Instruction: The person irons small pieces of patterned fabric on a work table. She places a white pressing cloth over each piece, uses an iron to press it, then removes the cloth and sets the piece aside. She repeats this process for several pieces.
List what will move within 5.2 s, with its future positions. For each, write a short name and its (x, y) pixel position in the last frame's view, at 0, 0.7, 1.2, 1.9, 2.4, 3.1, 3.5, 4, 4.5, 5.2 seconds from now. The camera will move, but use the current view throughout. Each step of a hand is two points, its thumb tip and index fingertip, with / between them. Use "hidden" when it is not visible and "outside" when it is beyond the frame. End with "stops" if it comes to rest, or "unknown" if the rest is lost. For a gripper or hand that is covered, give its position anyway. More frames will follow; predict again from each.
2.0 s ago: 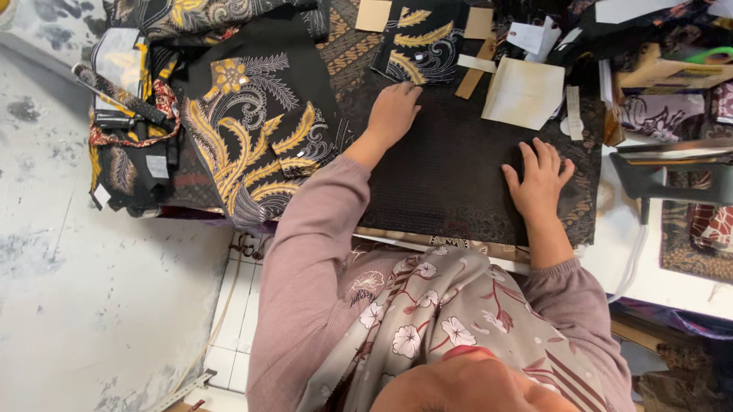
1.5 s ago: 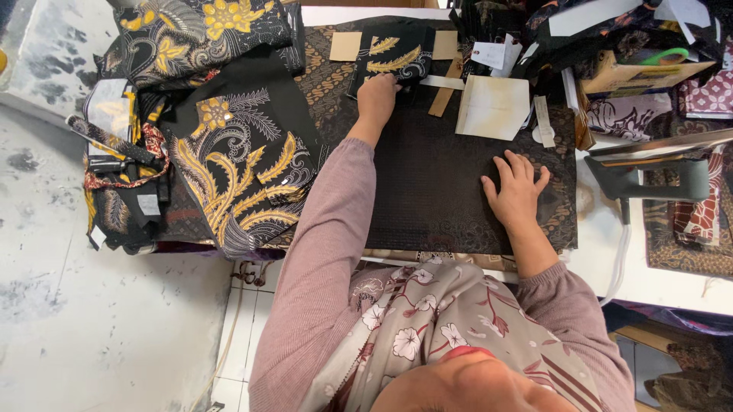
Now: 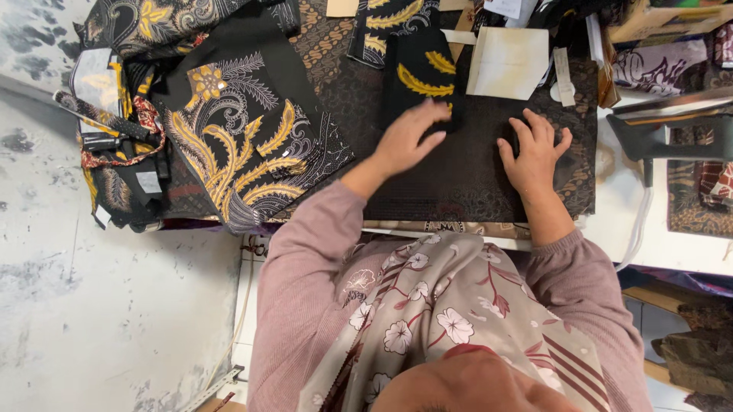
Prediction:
small black and yellow batik piece: (421, 80) (406, 113) (424, 150) stops
white pocket-shaped pressing cloth: (508, 63) (503, 55) (499, 73) (423, 159) (423, 154) (423, 153) (424, 155) stops
left hand: (440, 139)/(447, 118) (444, 161)/(449, 125) (426, 151)/(423, 121) (417, 153)/(422, 141) (428, 185)/(427, 157) stops
right hand: (499, 144)/(512, 122) (508, 66)/(531, 15) (534, 83)/(529, 76) (420, 201)/(425, 167) (433, 183)/(439, 153) (432, 183)/(440, 152) (433, 184)/(441, 153) (471, 163)/(470, 144) (456, 182)/(453, 169) (449, 185)/(448, 173)

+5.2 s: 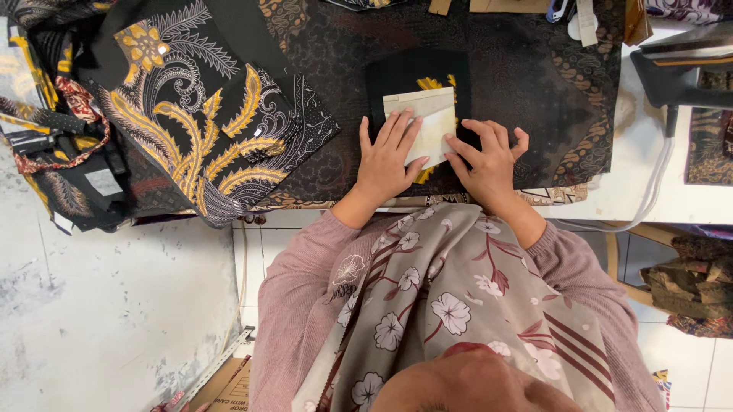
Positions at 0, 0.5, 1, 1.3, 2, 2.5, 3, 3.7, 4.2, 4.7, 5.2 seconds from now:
small black and yellow batik piece: (418, 114) (418, 114) (418, 114) (418, 114) (415, 107) (415, 115) (428, 106) (416, 114) (417, 118) (424, 115) (431, 127)
white pocket-shaped pressing cloth: (420, 126) (419, 126) (416, 126) (419, 126) (417, 104) (418, 113) (428, 104) (421, 106) stops
grey electric iron: (687, 72) (687, 72) (687, 72) (687, 72) (687, 72) (687, 72) outside (494, 66) (489, 53) (495, 47) (426, 50)
left hand: (425, 158)/(417, 120) (423, 158)/(416, 120) (428, 161)/(432, 124) (430, 162)/(434, 121) (424, 155)/(438, 91) (425, 156)/(436, 86) (433, 150)/(446, 78) (417, 91)/(419, 55) (406, 42)/(409, 34) (409, 74)/(413, 44) (381, 71)/(373, 42)
right hand: (448, 153)/(447, 140) (447, 153)/(446, 141) (444, 152)/(444, 141) (445, 152)/(444, 141) (444, 55)/(448, 35) (456, 83)/(451, 67) outside (447, 52)/(486, 24) (451, 48)/(484, 21) (455, 54)/(485, 20) (388, 61)/(407, 34)

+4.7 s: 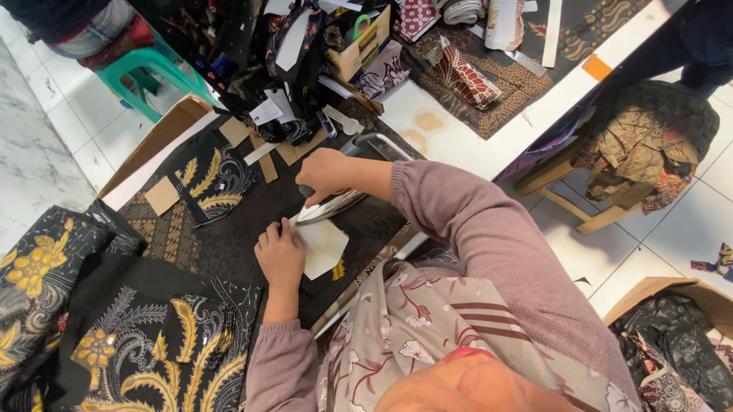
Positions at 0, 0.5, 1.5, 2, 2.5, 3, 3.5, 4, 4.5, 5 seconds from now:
small black and yellow batik piece: (318, 250) (322, 253) (312, 244) (312, 244) (316, 241) (309, 251) (305, 249) (275, 206) (300, 237) (303, 224)
white pocket-shaped pressing cloth: (320, 246) (320, 246) (320, 246) (320, 246) (320, 246) (306, 255) (297, 261) (296, 246) (295, 231) (303, 221)
grey electric iron: (341, 185) (309, 215) (400, 91) (451, 96) stops
left hand: (294, 236)/(284, 221) (272, 247)/(257, 237) (306, 256)/(276, 243) (311, 254)/(279, 241) (310, 253)/(278, 240) (303, 266)/(297, 256) (285, 243)/(273, 235) (295, 238)/(288, 229) (240, 216)/(246, 193) (257, 331)/(351, 344)
right hand: (307, 208)/(310, 184) (275, 240)/(277, 219) (407, 75)/(418, 77) (407, 105)/(421, 81) (282, 219)/(277, 213) (301, 247)/(289, 241) (307, 249)/(290, 242) (299, 214)/(295, 198) (325, 239)/(316, 236) (336, 229)/(330, 227)

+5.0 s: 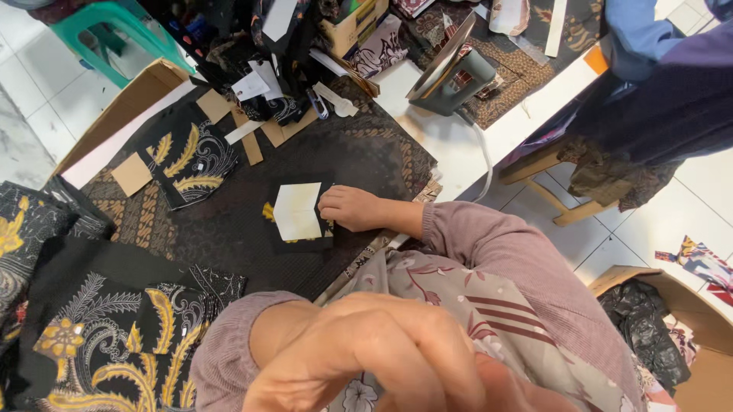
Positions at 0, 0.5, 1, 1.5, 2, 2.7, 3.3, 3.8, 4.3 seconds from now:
white pocket-shaped pressing cloth: (298, 212) (295, 210) (288, 208) (297, 197) (295, 204) (295, 206) (291, 205) (282, 210) (288, 215)
left hand: outside/(433, 411) (272, 392)/(364, 350) (245, 221)/(276, 199) (299, 203)/(291, 183) (315, 212)/(311, 189) (312, 216)/(319, 190) (313, 215)/(314, 187) (315, 217)/(317, 190) (317, 219)/(315, 196)
right hand: (333, 221)/(326, 219) (333, 221)/(323, 219) (320, 225)/(312, 222) (337, 221)/(323, 218) (334, 214)/(320, 185) (329, 183)/(323, 175) (332, 188)/(325, 182) (344, 194)/(323, 189) (471, 77)/(506, 66)

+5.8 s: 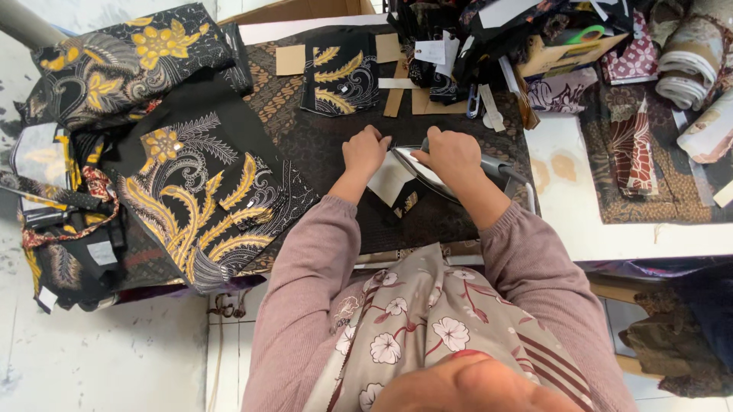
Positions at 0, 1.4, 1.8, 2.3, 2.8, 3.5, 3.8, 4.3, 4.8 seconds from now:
grey electric iron: (449, 174) (440, 162) (428, 166) (436, 170) (421, 150) (420, 163) (418, 165) (482, 176) (602, 125)
left hand: (387, 141)/(377, 141) (366, 169)/(363, 153) (367, 164)/(365, 160) (378, 166)/(375, 157) (398, 185)/(387, 167) (381, 196)/(366, 171) (372, 188)/(361, 166) (378, 193)/(380, 174) (379, 192)/(380, 173)
right hand: (412, 157)/(437, 146) (401, 154)/(423, 139) (394, 158)/(416, 142) (400, 161)/(419, 148) (385, 140)/(403, 126) (382, 151)/(401, 138) (383, 164)/(398, 149) (455, 155)/(476, 148) (648, 128)/(641, 124)

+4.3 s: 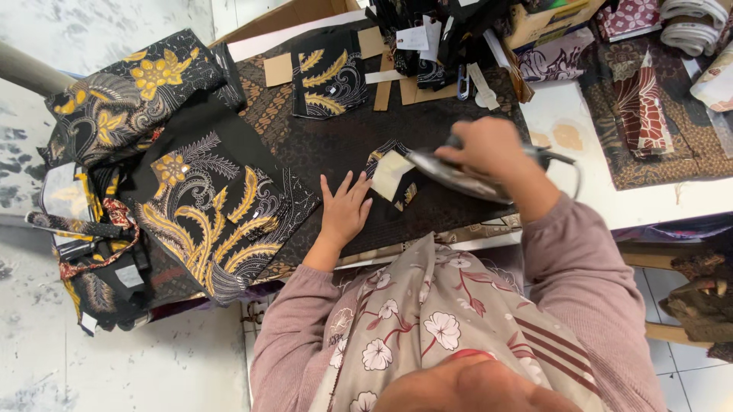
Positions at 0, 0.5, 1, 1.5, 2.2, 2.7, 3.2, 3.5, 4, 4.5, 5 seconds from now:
small black and yellow batik piece: (393, 175) (393, 175) (393, 173) (376, 161) (373, 170) (380, 164) (382, 158) (381, 160) (374, 165) stops
white pocket-shaped pressing cloth: (391, 174) (391, 174) (387, 171) (374, 163) (371, 171) (371, 161) (373, 153) (373, 156) (373, 165) stops
grey electric iron: (475, 169) (599, 103) (583, 105) (583, 105) (583, 105) (583, 105) (553, 83) (459, 180) (424, 177) (401, 177) (444, 173)
left hand: (369, 198)/(369, 180) (370, 198)/(369, 179) (368, 200)/(364, 179) (378, 203)/(367, 184) (375, 196)/(374, 188) (379, 187)/(401, 181) (377, 185)/(402, 177) (375, 187)/(401, 176) (365, 181)/(368, 152) (344, 177)/(338, 153) (364, 191)/(337, 163)
right hand: (442, 153)/(464, 143) (646, 103)/(640, 99) (414, 205)/(401, 195) (407, 184)/(404, 176) (403, 187)/(406, 177) (452, 144)/(459, 131) (550, 96)/(577, 85) (424, 183)/(442, 167) (383, 195)/(393, 179) (358, 192)/(366, 182) (405, 180)/(419, 166)

